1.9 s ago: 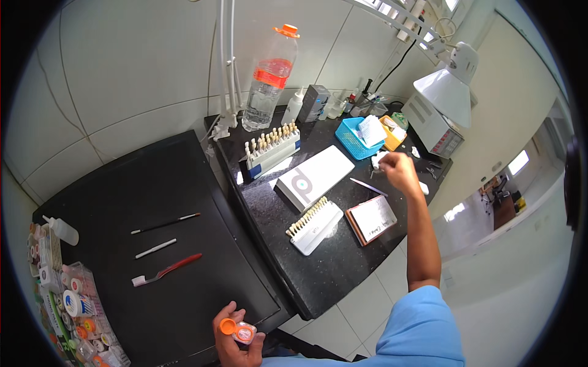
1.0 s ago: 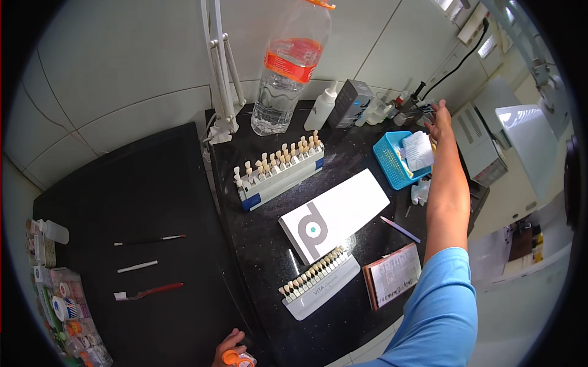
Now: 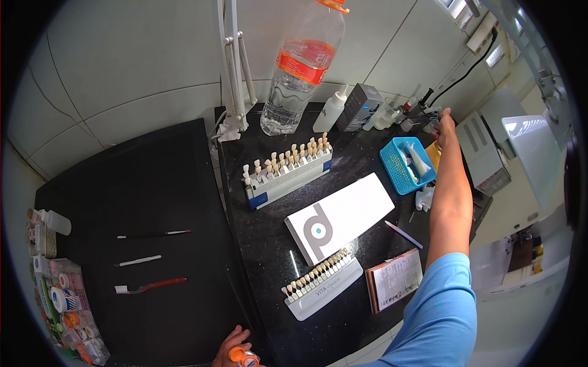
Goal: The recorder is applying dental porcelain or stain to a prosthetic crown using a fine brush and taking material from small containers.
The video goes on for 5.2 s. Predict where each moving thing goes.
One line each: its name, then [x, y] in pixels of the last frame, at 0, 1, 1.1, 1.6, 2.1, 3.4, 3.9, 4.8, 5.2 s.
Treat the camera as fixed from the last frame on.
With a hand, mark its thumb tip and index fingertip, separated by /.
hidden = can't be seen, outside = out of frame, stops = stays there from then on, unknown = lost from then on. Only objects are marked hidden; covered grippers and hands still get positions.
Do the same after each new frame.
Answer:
left hand: [261, 363]/[248, 346] [263, 363]/[248, 343] [263, 363]/[247, 344] [259, 362]/[247, 345] [266, 366]/[246, 346] outside/[247, 349] outside/[247, 348] stops
right hand: [446, 106]/[438, 114] [445, 105]/[437, 113] [440, 105]/[435, 112] [441, 104]/[434, 109] [434, 110]/[435, 109] [429, 107]/[435, 110] [432, 105]/[436, 108] [427, 107]/[430, 112] [427, 109]/[432, 110]

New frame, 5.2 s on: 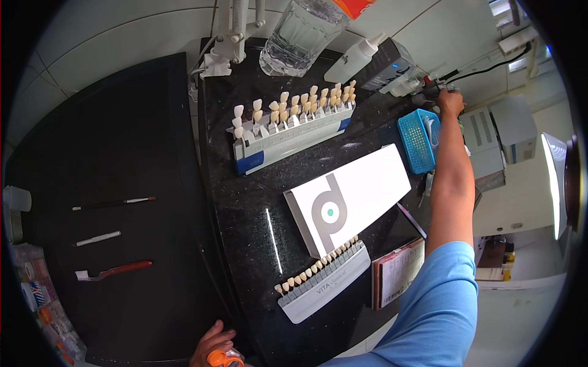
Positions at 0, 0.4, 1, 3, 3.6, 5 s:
small clear powder bottle with orange flip cap: [229, 360] [228, 361] [226, 362] [236, 340] [143, 351] [120, 339]
thin blue spatula: hidden hidden hidden [457, 87] [176, 329] [142, 362]
left hand: outside/[229, 340] outside/[229, 340] outside/[228, 341] [258, 350]/[231, 320] [167, 365]/[135, 335] [139, 347]/[108, 329]
right hand: [442, 88]/[445, 91] [440, 88]/[446, 92] [438, 86]/[445, 91] [462, 92]/[467, 90] [170, 333]/[162, 301] [148, 359]/[128, 361]

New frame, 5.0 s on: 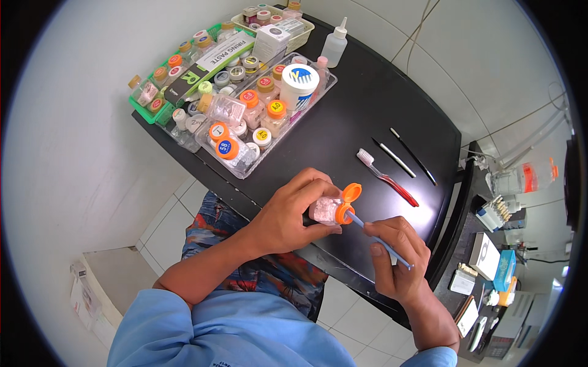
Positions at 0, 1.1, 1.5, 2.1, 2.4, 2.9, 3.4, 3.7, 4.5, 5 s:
small clear powder bottle with orange flip cap: [330, 211] [335, 220] [333, 220] [333, 224] [333, 226] [335, 229] [331, 221] stops
thin blue spatula: [378, 239] [381, 243] [371, 255] [358, 257] [358, 261] [357, 262] [363, 260] [363, 266] [361, 261] [367, 262]
left hand: [338, 232]/[336, 195] [337, 241]/[345, 207] [336, 238]/[340, 205] [334, 238]/[342, 206] [333, 237]/[340, 206] [333, 238]/[342, 207] [334, 238]/[341, 203] [330, 237]/[345, 205] [331, 241]/[348, 200] [332, 240]/[332, 208]
right hand: [368, 243]/[367, 228] [365, 246]/[365, 237] [359, 259]/[362, 246] [348, 265]/[353, 247] [347, 267]/[351, 247] [349, 266]/[353, 249] [348, 271]/[347, 249] [347, 278]/[343, 257] [347, 273]/[352, 251] [350, 270]/[357, 254]

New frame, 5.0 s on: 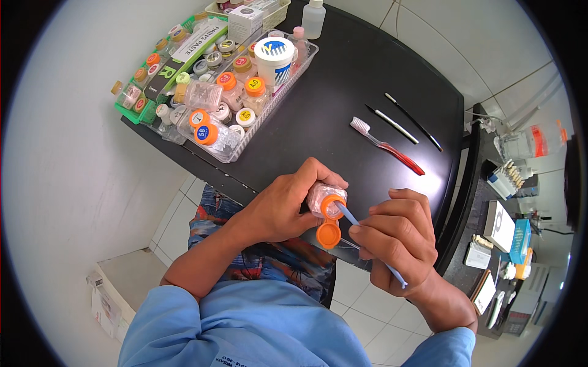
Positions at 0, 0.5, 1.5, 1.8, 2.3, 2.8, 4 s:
small clear powder bottle with orange flip cap: [328, 201] [335, 197] [351, 190] [354, 193] [354, 197] [353, 195] [350, 193]
thin blue spatula: [368, 240] [363, 246] [404, 182] [405, 185] [404, 187] [408, 186] [406, 195]
right hand: [350, 250]/[357, 232] [342, 253]/[346, 235] [419, 181]/[404, 173] [422, 183]/[406, 179] [423, 182]/[407, 184] [428, 186]/[411, 183] [428, 199]/[412, 191]

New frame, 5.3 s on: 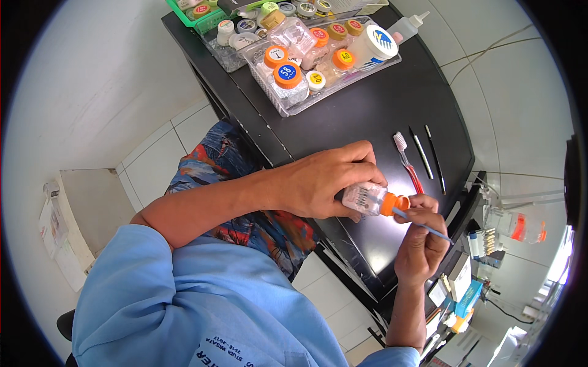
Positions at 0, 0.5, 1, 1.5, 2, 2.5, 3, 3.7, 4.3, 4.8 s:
thin blue spatula: [413, 221] [414, 218] [419, 221] [419, 219] [419, 215] [417, 222] [425, 218] [420, 224] [425, 221] [419, 214]
left hand: [357, 217]/[381, 187] [354, 220]/[373, 189] [358, 230]/[376, 190] [353, 233]/[379, 194] [354, 229]/[375, 192] [354, 227]/[374, 192] [357, 230]/[377, 186] [356, 229]/[376, 185] [357, 225]/[381, 188] [359, 222]/[385, 186]
right hand: [420, 225]/[405, 216] [427, 227]/[411, 216] [431, 226]/[413, 217] [441, 227]/[422, 218] [440, 226]/[424, 217] [432, 229]/[416, 219] [451, 238]/[438, 225] [430, 236]/[417, 223] [441, 235]/[430, 222] [437, 226]/[424, 213]

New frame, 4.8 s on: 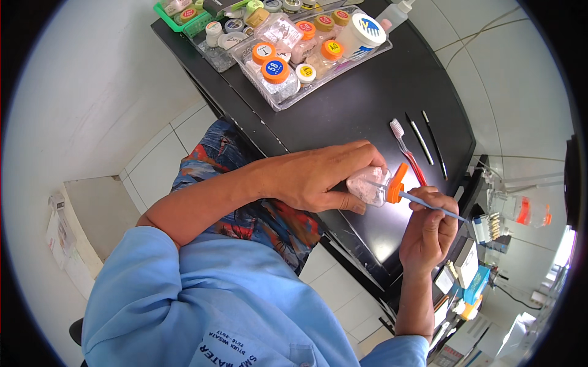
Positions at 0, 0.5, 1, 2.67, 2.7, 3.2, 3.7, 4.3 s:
thin blue spatula: [420, 201] [415, 207] [419, 208] [416, 213] [414, 213] [414, 213] [422, 209] [420, 204]
left hand: [359, 212]/[383, 175] [356, 213]/[374, 173] [352, 208]/[368, 172] [354, 215]/[367, 172] [354, 215]/[368, 172] [355, 212]/[368, 172] [355, 211]/[376, 175] [355, 214]/[391, 167]
right hand: [438, 212]/[425, 200] [423, 211]/[409, 202] [427, 210]/[410, 201] [419, 218]/[411, 209] [419, 218]/[411, 210] [419, 215]/[409, 208] [436, 216]/[422, 205] [438, 214]/[424, 203]

